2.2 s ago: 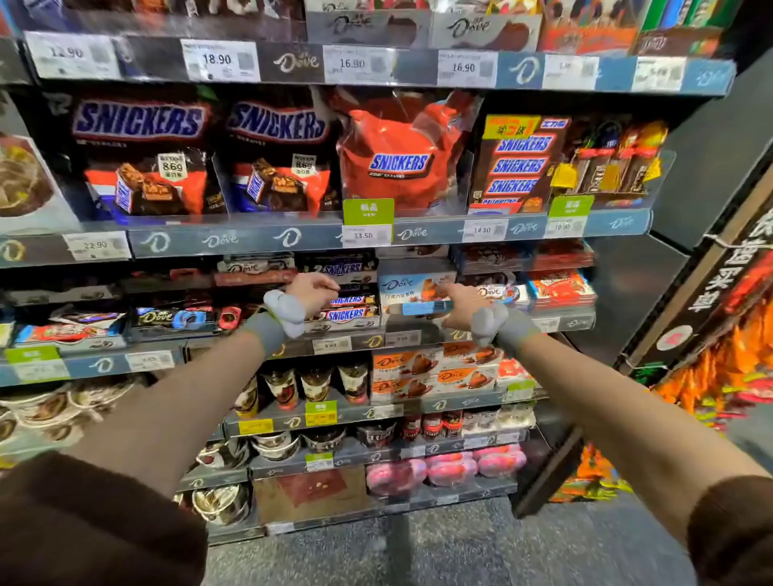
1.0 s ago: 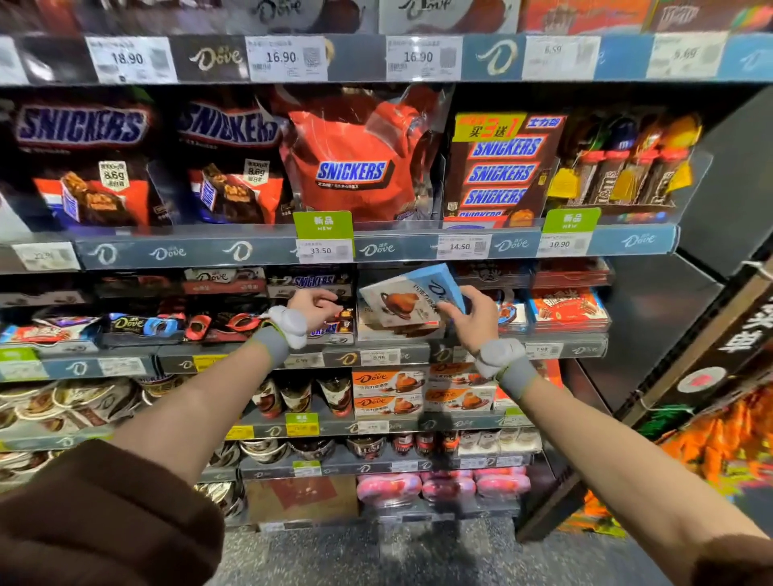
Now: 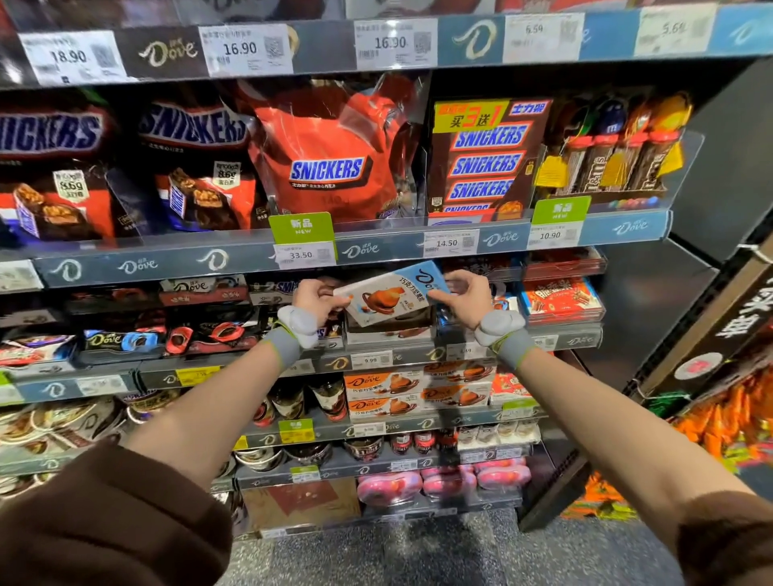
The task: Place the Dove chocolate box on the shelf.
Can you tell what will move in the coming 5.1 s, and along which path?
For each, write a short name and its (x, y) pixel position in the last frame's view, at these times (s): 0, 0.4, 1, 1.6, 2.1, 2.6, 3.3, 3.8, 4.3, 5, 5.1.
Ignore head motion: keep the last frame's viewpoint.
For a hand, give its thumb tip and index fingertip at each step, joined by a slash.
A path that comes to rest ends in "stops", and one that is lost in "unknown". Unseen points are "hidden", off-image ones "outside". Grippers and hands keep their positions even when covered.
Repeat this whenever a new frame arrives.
blue and white Dove chocolate box: (391, 294) (390, 317) (381, 297) (386, 311) (391, 326) (389, 298) (391, 311) stops
left hand: (348, 302)/(341, 291) (339, 330)/(341, 313) (335, 327)/(331, 311) (328, 325)/(340, 312) (347, 353)/(336, 325) (344, 322)/(337, 305) (348, 312)/(344, 306) (343, 303)/(341, 305) (341, 307)/(333, 311) (371, 330)/(373, 330) (371, 327)/(373, 326)
right hand: (430, 294)/(440, 283) (439, 330)/(442, 316) (435, 311)/(438, 285) (438, 294)/(433, 301) (439, 324)/(431, 313) (438, 297)/(443, 282) (430, 303)/(440, 287) (426, 300)/(439, 296) (451, 319)/(446, 318) (483, 321)/(480, 321) (496, 317)/(480, 296)

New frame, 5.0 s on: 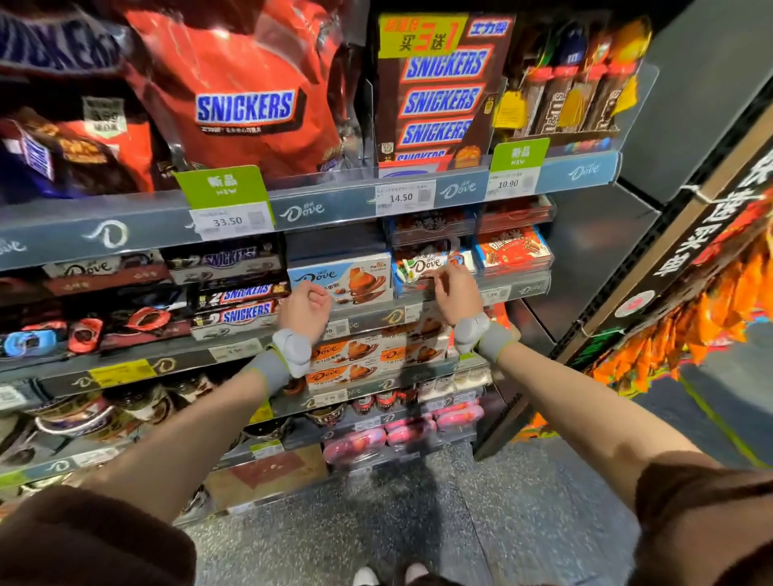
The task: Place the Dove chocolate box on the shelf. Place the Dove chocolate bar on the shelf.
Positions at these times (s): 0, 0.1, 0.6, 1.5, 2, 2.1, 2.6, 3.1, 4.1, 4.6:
white Dove bar with green corner: (430, 263) (430, 263) (447, 264) (482, 258) (497, 255) (503, 249) (441, 313) (355, 388) (227, 427) (178, 450)
left hand: (323, 300)/(325, 300) (323, 297)/(325, 296) (335, 291)/(339, 288) (346, 294)/(353, 291) (342, 300)/(348, 294) (333, 302)/(339, 295) (305, 322)/(311, 318) (297, 358)/(305, 369) (216, 410)/(202, 398) (182, 419)/(185, 415)
right hand: (441, 280)/(438, 280) (454, 274)/(436, 253) (464, 266)/(431, 246) (452, 266)/(445, 255) (450, 263)/(449, 255) (447, 259)/(448, 251) (402, 312)/(409, 310) (359, 365)/(362, 360) (283, 372)/(296, 383) (258, 385)/(261, 396)

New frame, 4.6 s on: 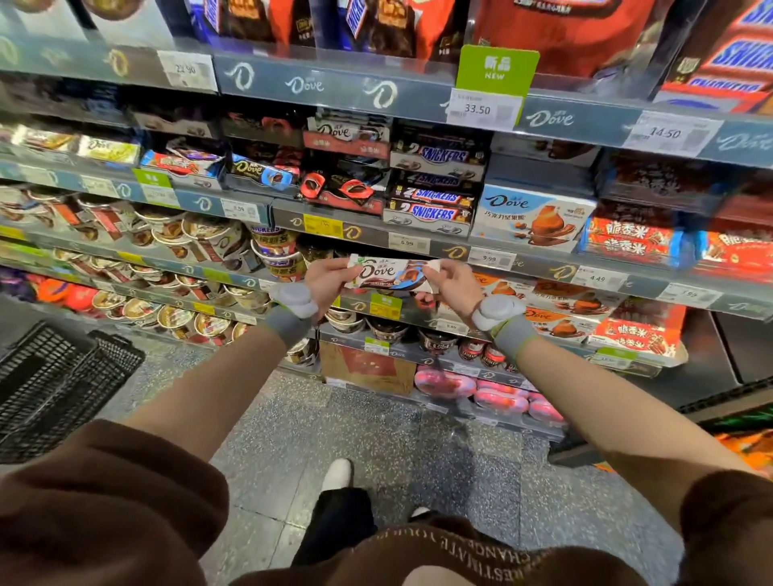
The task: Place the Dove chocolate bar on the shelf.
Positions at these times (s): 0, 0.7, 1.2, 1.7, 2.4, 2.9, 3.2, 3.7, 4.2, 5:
white Dove bar with green corner: (393, 273) (279, 211) (226, 205) (217, 195) (252, 203) (246, 203) (242, 201) (242, 200) (250, 202) (267, 197)
black and red Dove bars: (343, 190) (343, 190) (343, 190) (341, 187) (347, 186) (342, 184) (339, 182) (336, 181) (352, 182) (384, 210)
left hand: (361, 273)/(363, 271) (276, 217)/(270, 216) (222, 213)/(221, 214) (217, 203)/(210, 201) (243, 207)/(244, 204) (242, 209)/(238, 207) (234, 206)/(235, 205) (229, 203)/(231, 203) (239, 204)/(239, 202) (262, 201)/(257, 194)
right hand: (424, 273)/(424, 283) (319, 218)/(321, 223) (299, 183)/(308, 200) (322, 190)/(339, 194) (369, 188)/(376, 186) (343, 192)/(368, 182) (341, 188)/(359, 178) (339, 187)/(355, 177) (343, 178)/(355, 195) (365, 220)/(359, 216)

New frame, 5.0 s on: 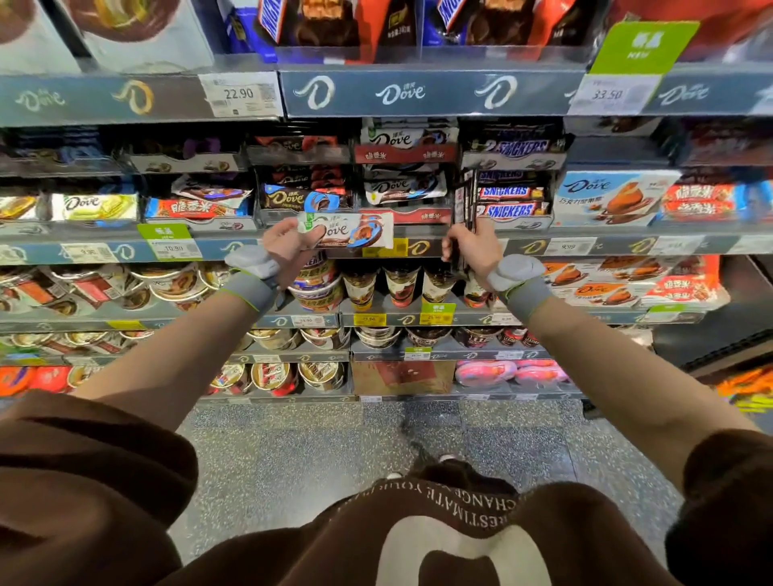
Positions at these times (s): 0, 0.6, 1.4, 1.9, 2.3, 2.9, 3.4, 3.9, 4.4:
white Dove bar with green corner: (345, 230) (385, 195) (402, 181) (404, 180) (403, 182) (398, 193) stops
black and red Dove bars: (465, 217) (467, 187) (466, 175) (462, 175) (451, 172) (447, 173) (428, 185) (395, 227) (366, 232)
left hand: (323, 233)/(317, 227) (358, 201)/(351, 192) (384, 186)/(361, 190) (387, 182)/(360, 179) (385, 193)/(361, 184) (367, 199)/(367, 189) (323, 198)/(328, 194) (287, 248)/(288, 252) (263, 261)/(271, 268)
right hand: (451, 233)/(445, 230) (428, 209)/(438, 204) (446, 199)/(450, 195) (446, 203)/(447, 196) (447, 200)/(443, 196) (444, 204)/(444, 199) (429, 206)/(433, 199) (401, 251)/(406, 246) (362, 236)/(373, 251)

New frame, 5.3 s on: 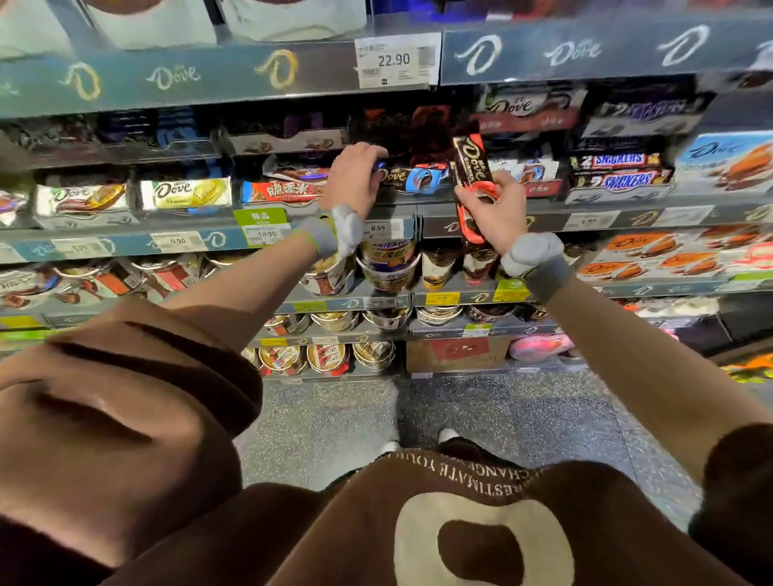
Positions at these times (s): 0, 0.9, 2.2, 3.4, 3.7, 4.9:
black and red Dove bars: (472, 184) (486, 169) (442, 187) (421, 166) stops
black and blue Dove bar: (408, 179) (378, 150) (352, 170) (348, 170) (349, 160) (364, 161)
left hand: (372, 174)/(380, 156) (356, 168)/(340, 155) (385, 175)/(373, 195) (384, 176)/(366, 179) (382, 171)/(362, 178) (378, 182)/(361, 172)
right hand: (456, 189)/(472, 189) (464, 179)/(471, 173) (439, 191)/(435, 175) (436, 160)/(446, 160) (427, 172)/(449, 165) (429, 176)/(434, 164)

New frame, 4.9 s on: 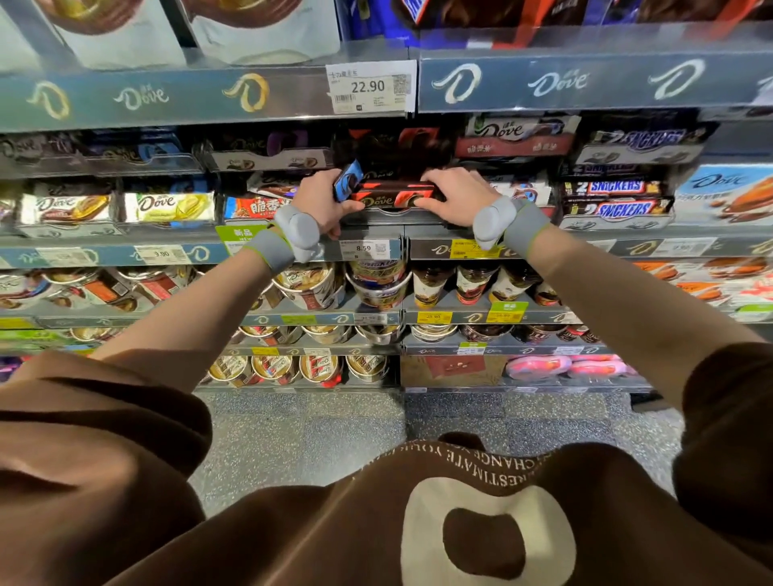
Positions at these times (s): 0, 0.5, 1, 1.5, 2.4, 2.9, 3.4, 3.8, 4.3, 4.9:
black and red Dove bars: (394, 195) (397, 197) (394, 202) (383, 214) stops
black and blue Dove bar: (347, 182) (352, 184) (342, 176) (311, 174) (201, 203) (196, 200) (187, 220) (187, 251) (190, 264) (233, 303)
white and purple Dove bar: (273, 186) (273, 186) (273, 186) (273, 186) (273, 186) (273, 186) (295, 197) (288, 200) (290, 214) (300, 279)
left hand: (362, 202)/(346, 192) (364, 206)/(348, 187) (355, 193)/(342, 195) (329, 183)/(327, 195) (223, 205)/(220, 229) (215, 205)/(215, 226) (208, 243)/(211, 240) (192, 235)/(216, 239) (190, 247)/(202, 255) (228, 280)/(245, 298)
right hand: (416, 198)/(423, 185) (421, 200)/(426, 186) (422, 196)/(434, 183) (423, 192)/(424, 191) (325, 193)/(339, 201) (327, 187)/(334, 207) (338, 201)/(331, 190) (323, 196)/(331, 199) (326, 210)/(329, 199) (328, 261)/(332, 248)

